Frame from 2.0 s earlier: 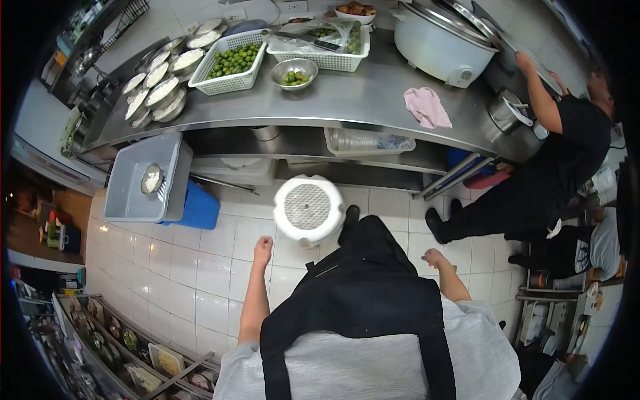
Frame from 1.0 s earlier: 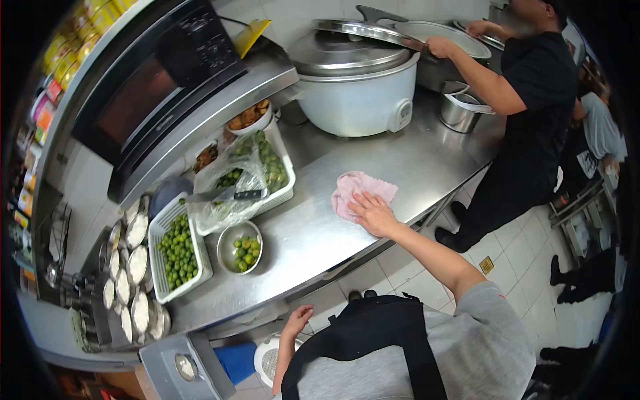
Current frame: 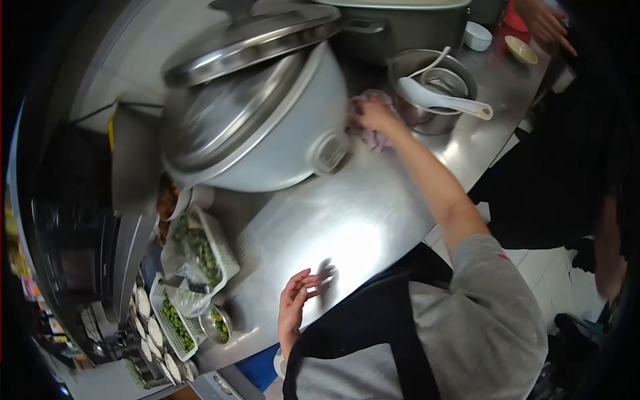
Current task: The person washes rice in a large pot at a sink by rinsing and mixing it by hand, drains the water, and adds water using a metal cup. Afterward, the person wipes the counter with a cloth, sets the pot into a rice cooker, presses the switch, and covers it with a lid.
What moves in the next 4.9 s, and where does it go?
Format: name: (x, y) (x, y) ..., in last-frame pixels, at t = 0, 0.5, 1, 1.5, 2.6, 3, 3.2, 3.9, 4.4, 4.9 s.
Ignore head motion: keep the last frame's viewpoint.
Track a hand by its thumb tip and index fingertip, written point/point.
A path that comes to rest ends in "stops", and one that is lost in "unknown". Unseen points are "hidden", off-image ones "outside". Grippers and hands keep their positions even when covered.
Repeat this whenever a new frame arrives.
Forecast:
pink cloth: (373, 120) (380, 112) (384, 109) (384, 109) hidden hidden hidden hidden hidden hidden
left hand: (308, 285)/(310, 270) (368, 218)/(368, 206) (403, 152)/(399, 135) (455, 81)/(431, 73) (525, 46)/(511, 48) (538, 77)/(525, 80) (545, 89)/(532, 93) (539, 97)/(527, 100) (538, 97)/(527, 96) (527, 107)/(517, 108)
right hand: (353, 118)/(355, 101) (375, 135)/(374, 106) (521, 84)/(514, 81) (485, 28)/(481, 20) unknown

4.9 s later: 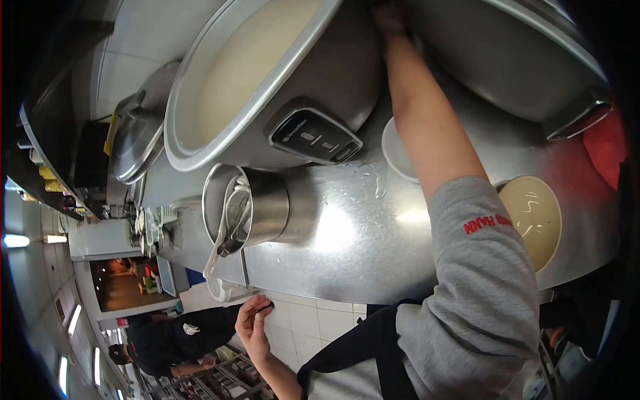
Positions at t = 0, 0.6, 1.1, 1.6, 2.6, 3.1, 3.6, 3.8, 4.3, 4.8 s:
left hand: (260, 310)/(255, 297) (263, 302)/(261, 290) (259, 306)/(257, 293) (240, 289)/(220, 266) (265, 148)/(218, 117) (271, 152)/(217, 117) (266, 159)/(210, 126) (265, 161)/(204, 133) (259, 164)/(201, 136) (247, 147)/(212, 126)

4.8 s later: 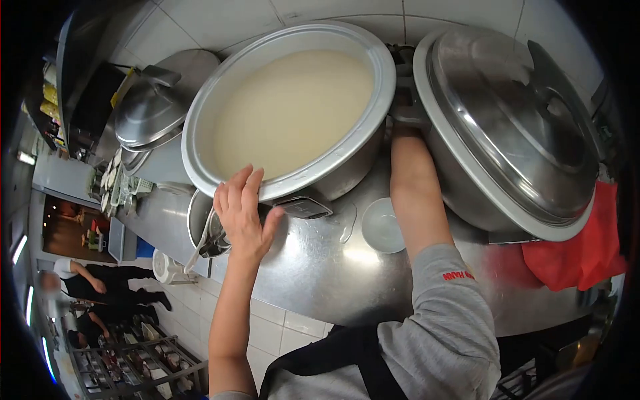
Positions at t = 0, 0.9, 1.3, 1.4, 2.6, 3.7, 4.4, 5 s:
left hand: (285, 200)/(259, 169) (271, 194)/(263, 175) (284, 196)/(273, 179) (285, 193)/(270, 178) (153, 312)/(137, 299) (138, 86)/(152, 82) (166, 73)/(161, 77) (159, 100)/(151, 91)

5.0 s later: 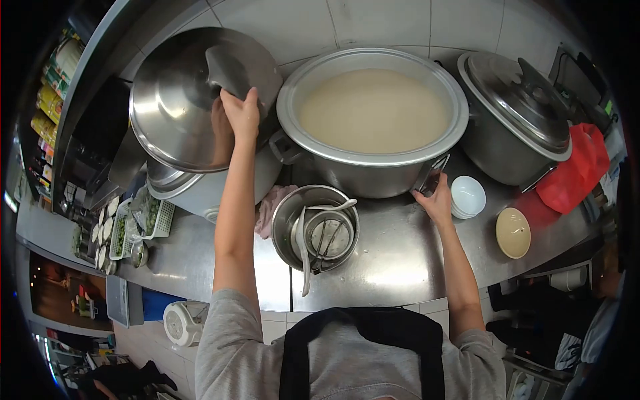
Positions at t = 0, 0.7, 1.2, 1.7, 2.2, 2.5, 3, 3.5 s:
steel rice cooker lid with dark handle: (205, 98) (202, 128) (220, 108) (346, 80) (368, 87) stops
stack of small white bowls: (466, 197) (466, 197) (466, 197) (466, 197) (466, 197) (466, 197) (468, 196) (448, 146)
left hand: (258, 86)/(239, 78) (206, 126)/(203, 120) (158, 93)/(177, 86) (329, 24)/(336, 31) (375, 39)/(378, 44) (381, 44)/(382, 50) (261, 131)/(248, 105) (218, 290)/(212, 277)
right hand: (417, 188)/(434, 171) (429, 181)/(441, 162) (410, 186)/(430, 169) (396, 195)/(425, 183) (402, 201)/(427, 189) (400, 198)/(426, 186) (467, 217)/(481, 199) (446, 161)/(452, 145)

